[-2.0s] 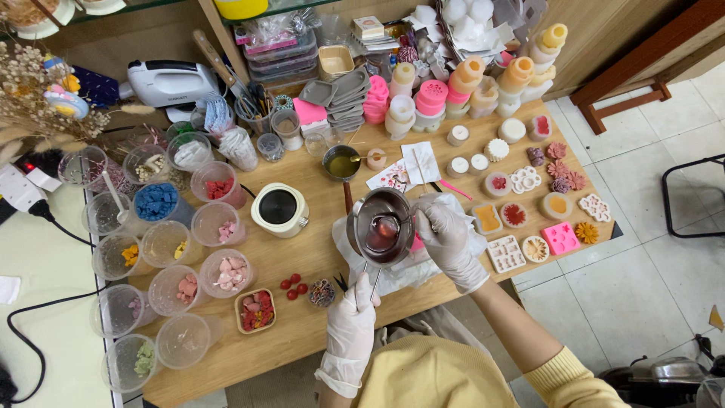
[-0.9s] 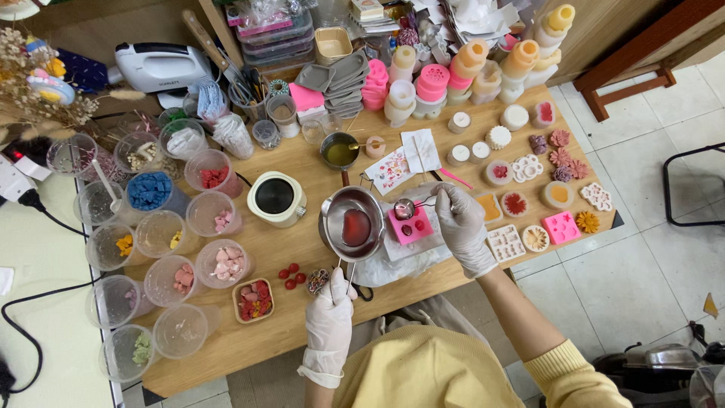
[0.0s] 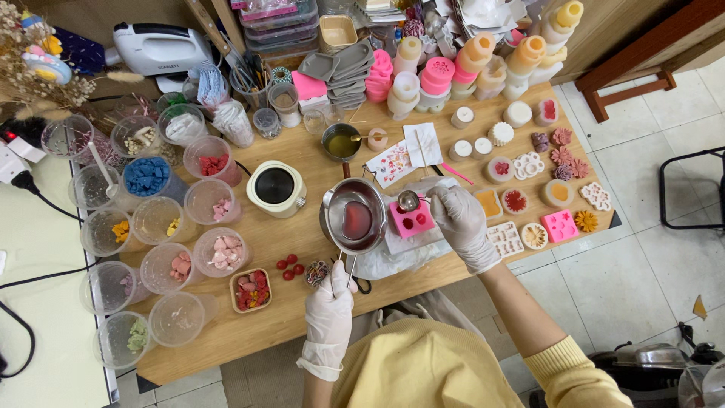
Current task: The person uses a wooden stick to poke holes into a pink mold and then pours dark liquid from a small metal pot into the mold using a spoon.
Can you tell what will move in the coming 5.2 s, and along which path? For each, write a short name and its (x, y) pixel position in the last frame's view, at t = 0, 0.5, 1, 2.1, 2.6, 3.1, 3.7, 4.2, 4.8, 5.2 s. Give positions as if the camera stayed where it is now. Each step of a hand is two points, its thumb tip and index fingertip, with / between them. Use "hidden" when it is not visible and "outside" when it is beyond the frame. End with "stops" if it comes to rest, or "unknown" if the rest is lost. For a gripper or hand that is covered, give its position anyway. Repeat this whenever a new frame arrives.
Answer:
steel melting pot with wire handle: (355, 215) (363, 205) (383, 204) (343, 215) (358, 213) (394, 213) (396, 214) (369, 211) (357, 213) (358, 212)
small metal spoon: (416, 201) (409, 191) (404, 199) (408, 203) (410, 194) (407, 201) (412, 208) (425, 195) (429, 192) (431, 190)
left hand: (340, 267)/(354, 289) (348, 257)/(362, 281) (366, 256)/(375, 279) (331, 268)/(346, 291) (343, 267)/(356, 289) (374, 266)/(383, 288) (375, 267)/(383, 287) (353, 266)/(363, 281) (340, 266)/(354, 288) (342, 264)/(354, 287)
right hand: (431, 200)/(431, 194) (452, 172)/(444, 173) (438, 182)/(433, 181) (424, 217)/(414, 210) (451, 186)/(445, 186) (428, 202)/(428, 196) (447, 190)/(441, 192) (464, 176)/(457, 179) (460, 182)/(457, 182) (451, 192)/(446, 189)

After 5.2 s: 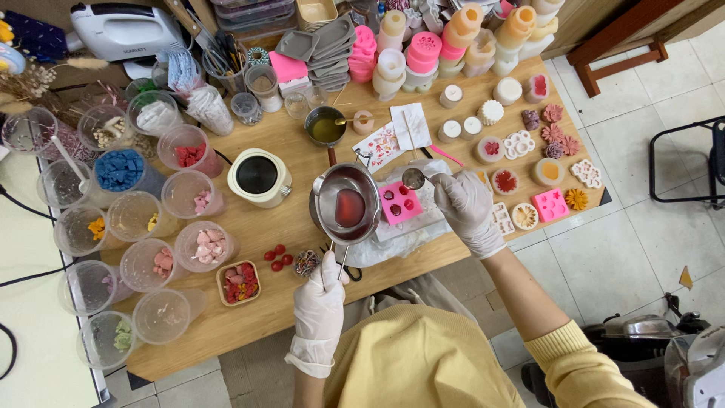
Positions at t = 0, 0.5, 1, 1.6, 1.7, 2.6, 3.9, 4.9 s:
steel melting pot with wire handle: (346, 204) (353, 202) (380, 201) (385, 203) (384, 204) (353, 202) (349, 202) (386, 202)
small metal spoon: (421, 179) (422, 179) (397, 193) (399, 197) (399, 198) (419, 184) (420, 183) (400, 196)
left hand: (331, 259)/(344, 281) (336, 259)/(348, 280) (360, 258)/(369, 280) (364, 258)/(372, 276) (363, 257)/(371, 273) (337, 259)/(347, 280) (333, 258)/(345, 280) (366, 256)/(373, 278)
right hand: (442, 180)/(437, 177) (448, 175)/(444, 174) (418, 193)/(417, 190) (431, 180)/(427, 181) (433, 179)/(429, 181) (457, 164)/(452, 166) (433, 189)/(428, 183) (419, 188)/(421, 184)

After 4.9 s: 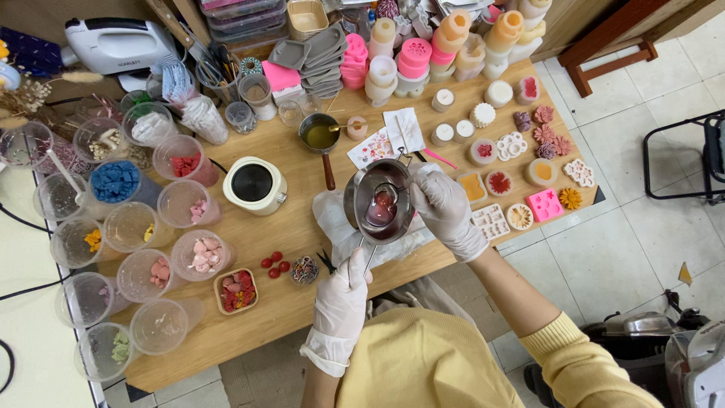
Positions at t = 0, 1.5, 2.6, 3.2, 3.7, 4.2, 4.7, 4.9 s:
steel melting pot with wire handle: (379, 202) (350, 202) (381, 197) (389, 197) (375, 198) (348, 202) stops
small metal spoon: (393, 195) (413, 181) (398, 187) (402, 197) (409, 195) (420, 196) stops
left hand: (360, 256)/(369, 277) (333, 257)/(345, 279) (360, 251)/(369, 274) (368, 250)/(374, 273) (354, 253)/(362, 272) (330, 257)/(343, 282) stops
right hand: (412, 187)/(413, 183) (430, 181)/(428, 178) (422, 184)/(419, 179) (438, 173)/(431, 176) (448, 170)/(441, 175) (457, 175)/(451, 177) (448, 182)/(443, 182) (443, 187)/(439, 185)

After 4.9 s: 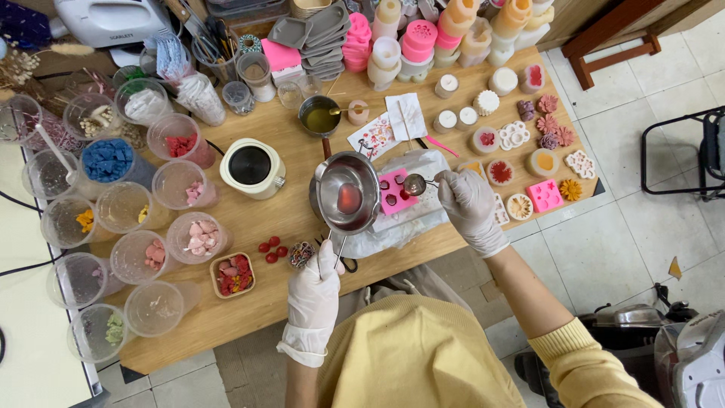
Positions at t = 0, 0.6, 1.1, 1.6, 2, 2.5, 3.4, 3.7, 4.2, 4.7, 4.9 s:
steel melting pot with wire handle: (346, 193) (355, 188) (383, 190) (386, 190) (362, 190) (339, 191) stops
small metal spoon: (423, 184) (424, 177) (399, 181) (399, 187) (412, 185) (421, 184) (419, 179) (411, 178) (398, 186) (397, 193) (405, 182)
left hand: (329, 248)/(340, 271) (336, 241)/(346, 263) (362, 245)/(369, 266) (364, 243)/(369, 264) (344, 244)/(351, 264) (321, 245)/(334, 269) stops
right hand: (447, 177)/(443, 175) (464, 157)/(457, 160) (419, 181)/(419, 175) (437, 165)/(431, 166) (457, 162)/(448, 167) (455, 169)/(450, 169) (456, 160)/(451, 162) (455, 156)/(447, 161) (416, 187)/(414, 182) (408, 209)/(401, 202) (429, 181)/(426, 177)

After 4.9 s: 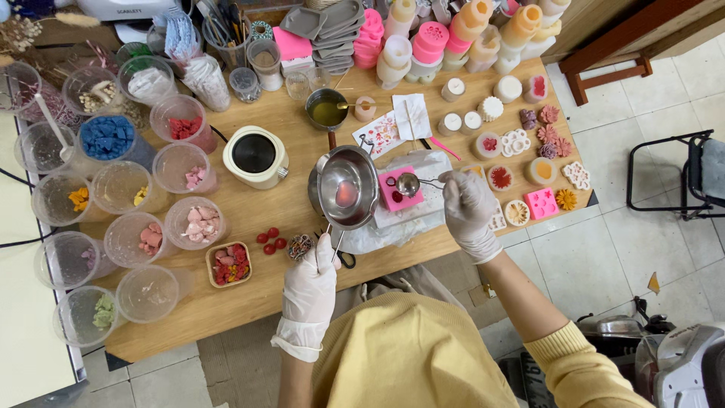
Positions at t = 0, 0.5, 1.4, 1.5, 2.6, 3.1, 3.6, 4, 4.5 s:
steel melting pot with wire handle: (347, 187) (370, 185) (358, 189) (355, 189) (364, 183) (390, 183) (383, 184) (361, 184) (364, 184)
small metal spoon: (417, 182) (399, 170) (405, 170) (410, 170) (405, 167) (404, 175) (415, 171) (429, 170) (430, 171)
left hand: (326, 240)/(336, 263) (348, 239)/(354, 262) (338, 240)/(345, 265) (333, 240)/(341, 267) (345, 235)/(349, 258) (368, 237)/(372, 246) (359, 236)/(365, 251) (341, 233)/(346, 257) (342, 233)/(347, 259)
right hand: (441, 183)/(438, 179) (438, 158)/(433, 158) (446, 156)/(440, 156) (449, 157)/(443, 156) (456, 150)/(447, 154) (420, 176)/(423, 168) (458, 155)/(450, 158) (453, 170)/(451, 168) (443, 183)/(441, 175)

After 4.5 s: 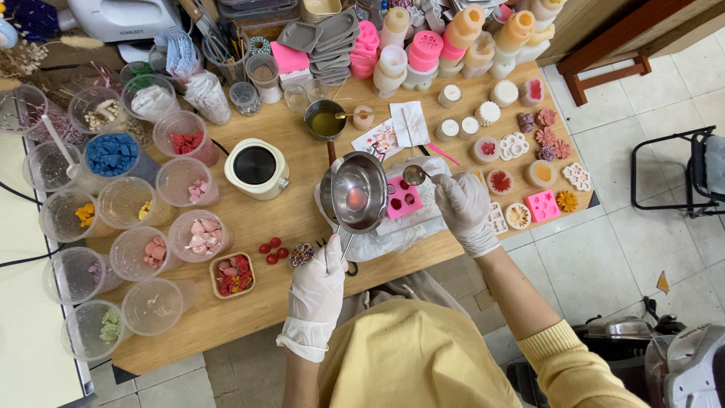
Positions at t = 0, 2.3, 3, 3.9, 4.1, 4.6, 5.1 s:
steel melting pot with wire handle: (357, 192) hidden hidden (339, 204) (357, 210) (363, 216) (376, 216)
small metal spoon: (423, 176) hidden hidden (353, 202) (370, 207) (381, 207) (399, 205)
white rectangular silicone mold: (494, 218) (486, 236) (431, 193) (440, 183) stops
right hand: (435, 187)/(433, 179) (469, 248)/(498, 243) (440, 216)/(428, 170) (432, 268)/(450, 244) (386, 272)/(419, 216) (383, 270)/(379, 247) (415, 230)/(418, 206)

